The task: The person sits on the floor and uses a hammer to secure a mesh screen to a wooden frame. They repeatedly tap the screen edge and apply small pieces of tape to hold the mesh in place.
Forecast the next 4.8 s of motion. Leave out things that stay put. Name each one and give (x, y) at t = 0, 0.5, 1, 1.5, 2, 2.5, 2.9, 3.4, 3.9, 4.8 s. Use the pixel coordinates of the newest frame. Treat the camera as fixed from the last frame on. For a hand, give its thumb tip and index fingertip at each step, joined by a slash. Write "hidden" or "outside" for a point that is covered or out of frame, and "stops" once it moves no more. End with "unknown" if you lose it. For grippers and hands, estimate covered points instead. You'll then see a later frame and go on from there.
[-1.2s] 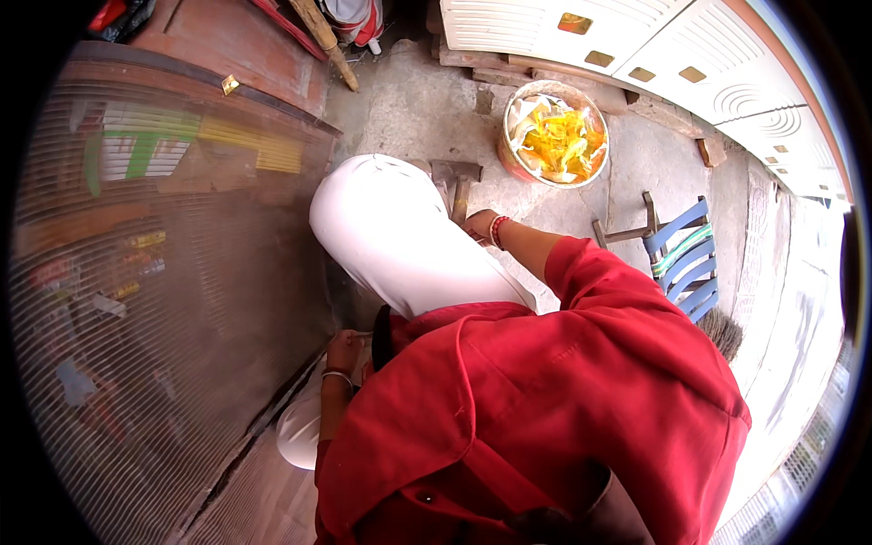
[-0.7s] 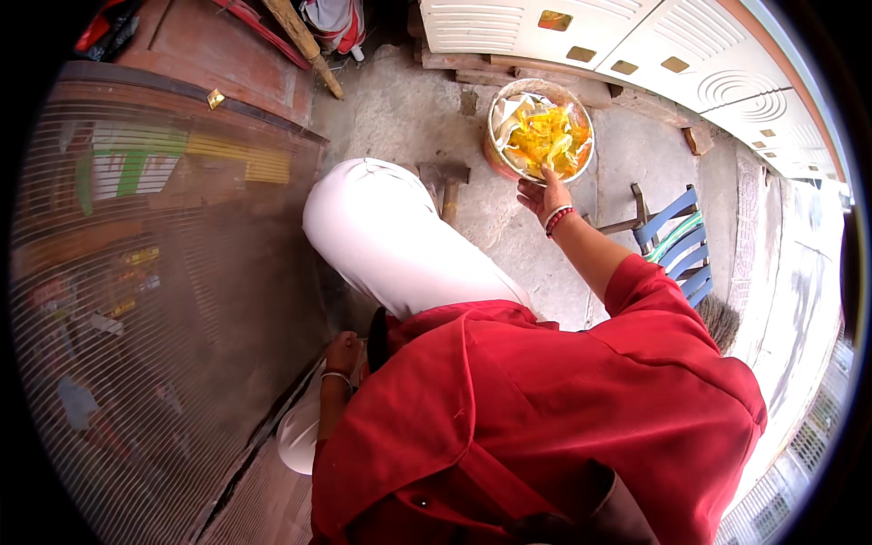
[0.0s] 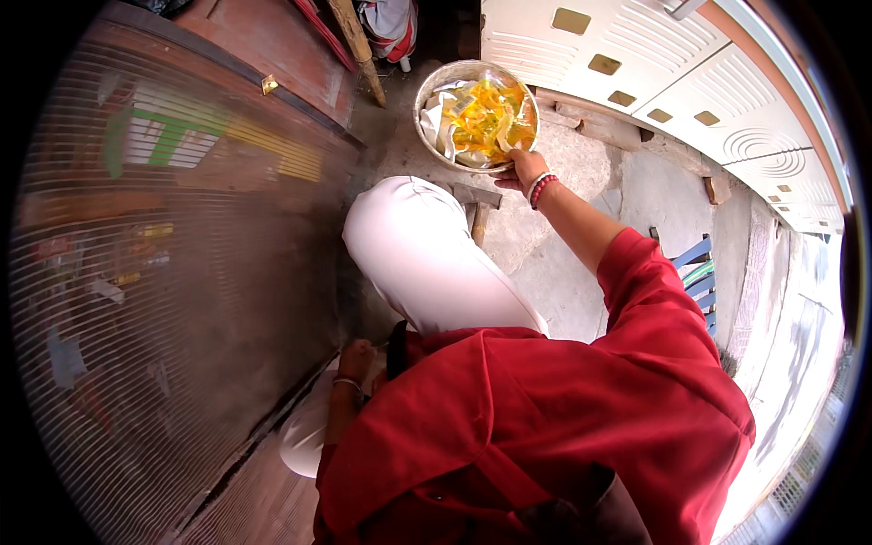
orange bucket of yellow and white scraps: (477, 117) (405, 77) stops
left hand: (373, 349)/(367, 345) (373, 354)/(370, 353) (379, 355)/(375, 353) (374, 350)/(369, 346) (317, 376)/(312, 381) (293, 419)/(290, 414) (271, 413)/(262, 405) (282, 385)/(285, 383) (293, 373)/(295, 369) (299, 374)/(324, 377)
right hand: (507, 152)/(500, 157) (446, 81)/(439, 89) (472, 120)/(470, 122) (472, 251)/(467, 259) (427, 201)/(420, 213) (439, 179)/(433, 191) (446, 193)/(441, 204) (445, 207)/(442, 219) (443, 208)/(441, 219) (460, 189)/(457, 195)

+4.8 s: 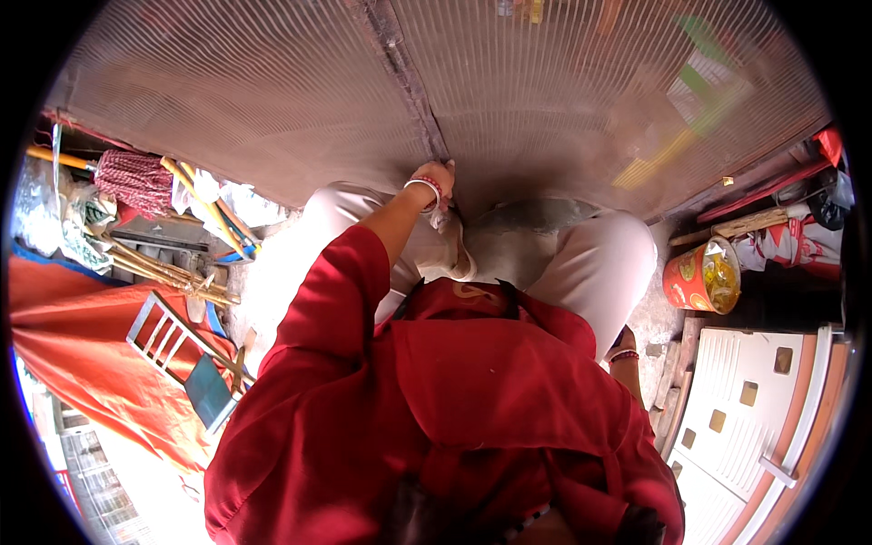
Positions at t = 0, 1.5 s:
left hand: (453, 166)/(447, 193) (427, 223)/(415, 217)
right hand: (617, 318)/(613, 316) (499, 248)/(507, 251)

